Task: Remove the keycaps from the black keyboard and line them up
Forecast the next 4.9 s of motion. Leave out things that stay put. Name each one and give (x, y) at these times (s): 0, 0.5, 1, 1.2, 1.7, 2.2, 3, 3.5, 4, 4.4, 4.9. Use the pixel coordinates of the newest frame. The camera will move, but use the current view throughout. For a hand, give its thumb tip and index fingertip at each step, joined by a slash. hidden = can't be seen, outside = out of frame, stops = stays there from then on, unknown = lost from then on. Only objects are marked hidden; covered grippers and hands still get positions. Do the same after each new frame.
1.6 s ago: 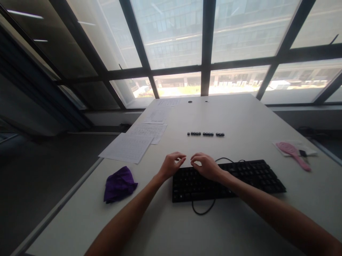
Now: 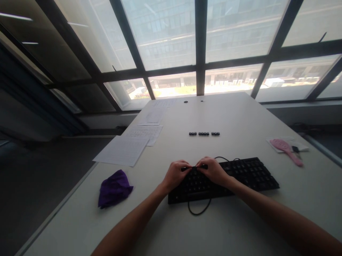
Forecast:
black keycap: (190, 134) (190, 134) (190, 134) (190, 134) (190, 134) (190, 134) (190, 134) (203, 165) (202, 167) hidden hidden
black keycap: (193, 134) (193, 134) (193, 134) (193, 134) (193, 134) (193, 134) (193, 133) (205, 163) (205, 166) hidden hidden
left hand: (192, 169)/(194, 169) (192, 170)/(194, 171) (192, 172)/(196, 169) (193, 174)/(196, 168) (193, 175)/(196, 169) (184, 149)/(186, 147) (190, 135)/(191, 134) (202, 166)/(204, 165) (202, 167)/(205, 167) (202, 169)/(205, 167) (202, 171)/(205, 167)
right hand: (198, 168)/(196, 169) (198, 168)/(197, 171) (201, 168)/(196, 172) (201, 169)/(196, 173) (200, 170)/(197, 174) (204, 153)/(199, 151) (193, 133)/(192, 135) (207, 162)/(205, 163) (205, 165)/(204, 168) (205, 168)/(204, 170) (205, 169)/(204, 172)

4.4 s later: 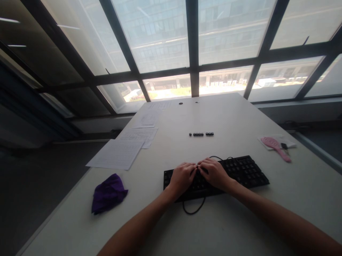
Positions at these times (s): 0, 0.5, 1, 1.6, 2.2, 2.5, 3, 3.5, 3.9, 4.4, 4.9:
black keycap: (190, 134) (190, 134) (190, 134) (190, 134) (197, 156) (204, 163) (203, 164) hidden hidden hidden hidden
black keycap: (194, 134) (194, 134) (194, 134) (195, 133) (200, 148) (208, 161) (208, 163) hidden hidden hidden hidden
left hand: (196, 169)/(199, 167) (197, 171)/(200, 167) (195, 169)/(198, 167) (192, 135)/(193, 131) (198, 157)/(199, 155) (204, 164)/(208, 165) (203, 166)/(206, 163) (204, 166)/(205, 165) (203, 166)/(204, 166) (204, 168)/(207, 167) (204, 170)/(207, 168)
right hand: (199, 169)/(198, 170) (199, 169)/(199, 172) (201, 169)/(199, 170) (195, 134)/(194, 134) (200, 148)/(200, 149) (210, 163)/(208, 164) (210, 164)/(206, 165) (209, 164)/(207, 167) (209, 164)/(207, 167) (214, 166)/(206, 169) (214, 167)/(207, 169)

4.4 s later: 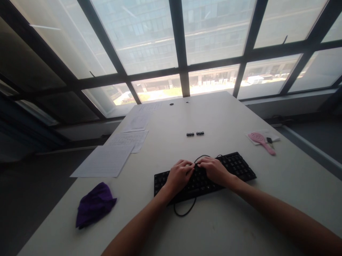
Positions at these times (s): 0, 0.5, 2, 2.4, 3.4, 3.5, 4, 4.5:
black keycap: (188, 135) (188, 135) (203, 162) (203, 163) hidden hidden hidden hidden
black keycap: (190, 134) (190, 134) (207, 160) (206, 162) hidden hidden hidden hidden
left hand: (194, 169)/(197, 168) (193, 171)/(197, 168) (204, 163)/(207, 162) (204, 164)/(207, 163) (205, 165)/(207, 166) (205, 166)/(207, 167) (202, 161)/(204, 160) (193, 135)/(194, 131)
right hand: (204, 166)/(196, 169) (204, 167)/(198, 170) (208, 160)/(206, 161) (207, 161)/(205, 163) (213, 163)/(204, 165) (213, 163)/(204, 165) (212, 161)/(204, 161) (197, 133)/(195, 133)

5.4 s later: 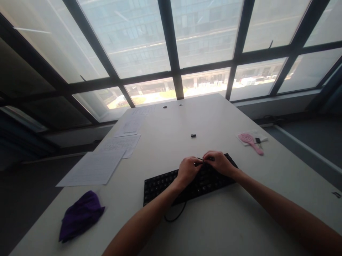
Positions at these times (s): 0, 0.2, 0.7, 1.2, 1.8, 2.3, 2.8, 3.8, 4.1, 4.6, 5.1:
black keycap: (192, 136) (192, 136) (192, 136) (192, 136) (192, 136) (210, 159) (209, 160) hidden hidden hidden hidden
black keycap: (195, 135) (195, 135) (195, 135) (195, 135) (197, 135) (213, 157) (213, 159) hidden hidden hidden hidden
left hand: (202, 165)/(205, 162) (202, 164)/(205, 163) (198, 169)/(206, 165) (192, 145)/(193, 142) (193, 137)/(195, 136) (211, 161)/(213, 160) (210, 161)/(213, 161) (170, 163)/(169, 153) (135, 183)/(137, 173) (137, 194)/(139, 183) (151, 208)/(142, 188)
right hand: (205, 160)/(203, 162) (206, 162)/(204, 163) (211, 162)/(203, 165) (205, 143)/(201, 142) (197, 136)/(196, 137) (215, 158)/(212, 158) (214, 159)/(211, 160) (241, 155)/(233, 148) (246, 163)/(242, 152) (243, 167)/(238, 161) (226, 185)/(231, 167)

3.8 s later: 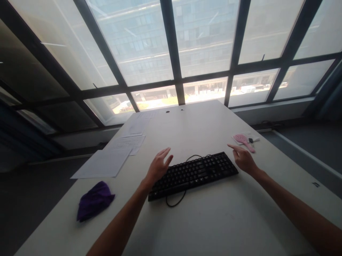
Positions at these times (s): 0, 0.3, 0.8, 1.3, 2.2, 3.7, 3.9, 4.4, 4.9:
black keyboard: (193, 176) (193, 176) (193, 176) (190, 174) (211, 128) (215, 129) stops
purple cloth: (95, 201) (95, 201) (95, 201) (95, 201) (95, 201) (140, 200) (153, 195) (153, 193) (154, 175)
left hand: (173, 155)/(171, 149) (142, 174)/(143, 167) (143, 183)/(145, 176) (155, 196)/(148, 178) (192, 138)/(189, 129) (122, 205)/(122, 195) (136, 194)/(134, 183) (144, 198)/(147, 189) (147, 183)/(149, 172)
right hand: (234, 151)/(227, 145) (239, 158)/(235, 149) (236, 162)/(232, 157) (221, 177)/(225, 161) (232, 127)/(235, 126) (153, 191)/(147, 190) (165, 181)/(160, 176) (157, 189)/(159, 177) (148, 180)/(147, 170)

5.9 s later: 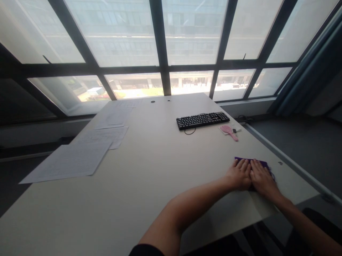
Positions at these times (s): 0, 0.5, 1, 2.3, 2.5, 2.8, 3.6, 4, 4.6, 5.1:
purple cloth: (253, 170) (166, 153) (156, 185) (247, 164) (247, 166) (283, 166) (198, 154) (179, 180) (111, 225) (19, 251)
left hand: (252, 177)/(252, 165) (163, 159)/(165, 150) (152, 203)/(151, 185) (229, 162)/(228, 167) (222, 163)/(222, 169) (219, 166)/(220, 173) (180, 172)/(183, 176) (135, 221)/(140, 226) (129, 222)/(121, 204) (47, 243)/(40, 228)
right hand: (253, 173)/(251, 161) (164, 154)/(164, 145) (150, 195)/(146, 181) (233, 165)/(234, 158) (233, 166)/(234, 156) (271, 164)/(270, 155) (191, 159)/(191, 148) (169, 190)/(166, 174) (132, 211)/(125, 206) (136, 216)/(132, 213)

